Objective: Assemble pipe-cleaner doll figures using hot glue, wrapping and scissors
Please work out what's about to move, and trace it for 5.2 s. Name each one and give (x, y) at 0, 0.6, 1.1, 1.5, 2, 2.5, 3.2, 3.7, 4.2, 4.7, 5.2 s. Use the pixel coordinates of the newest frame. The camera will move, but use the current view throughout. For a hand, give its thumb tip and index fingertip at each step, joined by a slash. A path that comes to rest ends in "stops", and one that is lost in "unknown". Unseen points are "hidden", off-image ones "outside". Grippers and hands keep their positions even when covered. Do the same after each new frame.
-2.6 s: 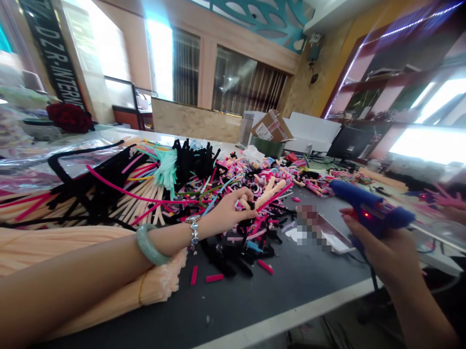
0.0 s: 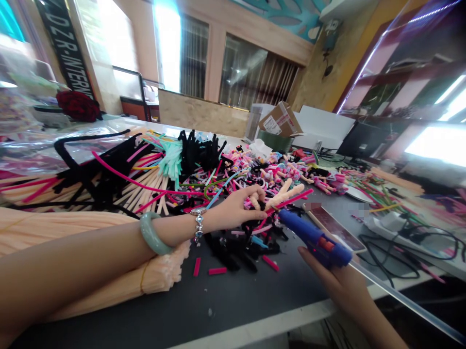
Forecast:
blue hot glue gun: (319, 241) (318, 243) (312, 246) (318, 243) (322, 245) (316, 247) (325, 242) (307, 250) (304, 253) (299, 255) (307, 251)
right hand: (303, 247)/(308, 252) (302, 247)/(310, 255) (300, 250)/(311, 260) (302, 247)/(306, 250) (306, 249)/(307, 249) (303, 251)/(310, 258) (307, 248)/(308, 245) (314, 252)/(306, 241) (314, 253)/(306, 242) (310, 254)/(304, 244) (314, 251)/(309, 241)

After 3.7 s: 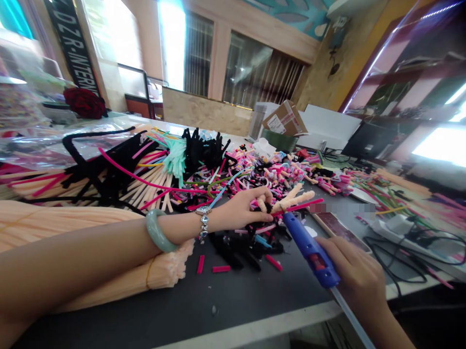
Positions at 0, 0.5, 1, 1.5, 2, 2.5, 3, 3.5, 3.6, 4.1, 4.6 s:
blue hot glue gun: (312, 251) (308, 254) (303, 256) (316, 252) (320, 249) (316, 252) (313, 255) (312, 255) (312, 255) (317, 253) (316, 256)
right hand: (319, 253)/(311, 242) (319, 253)/(311, 242) (315, 254)/(309, 244) (320, 252)/(314, 242) (317, 249)/(317, 242) (313, 251)/(313, 247) (315, 256)/(311, 251) (318, 256)/(314, 254) (318, 256)/(313, 255) (320, 252)/(318, 252) (321, 257)/(318, 255)

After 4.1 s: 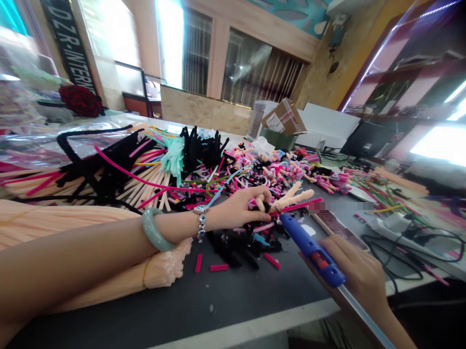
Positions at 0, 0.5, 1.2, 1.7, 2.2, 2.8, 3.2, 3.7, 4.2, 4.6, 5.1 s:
blue hot glue gun: (313, 251) (312, 254) (326, 246) (330, 246) (348, 242) (413, 226) (372, 194) (365, 200) (358, 206) stops
peach pipe-cleaner doll with pink strips: (282, 203) (282, 203) (282, 202) (282, 201) (282, 199) (280, 195) (275, 186) (267, 177) (261, 168) (243, 152) (248, 160)
left hand: (274, 220)/(268, 206) (274, 220)/(268, 206) (273, 219)/(270, 205) (273, 219)/(268, 206) (274, 217)/(268, 205) (273, 213)/(265, 199) (269, 202)/(261, 192) (265, 193)/(254, 184) (261, 182)/(250, 174) (246, 165)/(235, 159) (249, 173)/(238, 167)
right hand: (318, 250)/(316, 250) (319, 255)/(316, 253) (321, 247)/(320, 244) (324, 248)/(321, 249) (328, 249)/(327, 250) (346, 229)/(345, 227) (352, 195)/(355, 210) unknown

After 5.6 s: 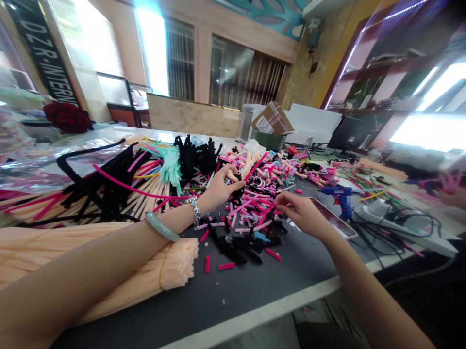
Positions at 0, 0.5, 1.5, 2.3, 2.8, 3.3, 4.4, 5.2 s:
peach pipe-cleaner doll with pink strips: (246, 170) (258, 180) (267, 193) (267, 195) (266, 194) (262, 187) stops
short hot-pink pipe-cleaner piece: (267, 212) (270, 198) (269, 202) (269, 203) (273, 198) (269, 189) stops
left hand: (246, 182)/(239, 175) (253, 194)/(248, 186) (258, 207)/(257, 198) (255, 208)/(259, 201) (259, 208)/(258, 198) (257, 201)/(251, 191) stops
right hand: (278, 205)/(277, 207) (289, 198)/(285, 196) (282, 200)/(270, 200) (281, 203)/(280, 205) (283, 199)/(282, 195) (269, 212)/(270, 212) (268, 214)/(263, 217) (272, 206)/(264, 206)

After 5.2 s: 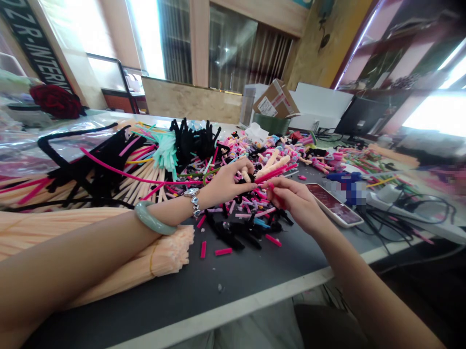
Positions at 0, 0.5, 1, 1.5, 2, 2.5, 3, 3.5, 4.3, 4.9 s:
right hand: (273, 190)/(264, 191) (269, 190)/(262, 197) (271, 191)/(262, 190) (264, 192)/(266, 198) (265, 192)/(259, 192) (263, 194)/(262, 196) (276, 191)/(275, 195) (297, 173)/(295, 168) (305, 171)/(298, 173) (297, 185)/(294, 191)

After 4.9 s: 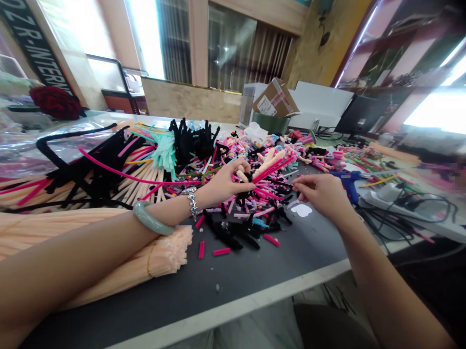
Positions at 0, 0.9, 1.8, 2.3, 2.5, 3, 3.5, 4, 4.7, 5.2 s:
peach pipe-cleaner doll with pink strips: (261, 171) (259, 170) (260, 171) (260, 171) (260, 171) (262, 170) (266, 180) (268, 187) stops
short hot-pink pipe-cleaner piece: (269, 172) (267, 171) (268, 172) (269, 172) (269, 172) (269, 171) (275, 184) (274, 193) stops
left hand: (256, 188)/(248, 176) (255, 187)/(247, 174) (256, 188)/(248, 176) (256, 188)/(247, 175) (256, 187)/(246, 175) (258, 186)/(247, 175) (259, 195)/(254, 184) (260, 201)/(257, 191) stops
right hand: (296, 185)/(293, 191) (293, 194)/(282, 183) (286, 181)/(285, 169) (314, 180)/(303, 177) (304, 186)/(290, 186) (275, 193)/(273, 197) (302, 184)/(295, 176) (291, 188)/(283, 187) (288, 189)/(272, 192) (286, 188)/(271, 192)

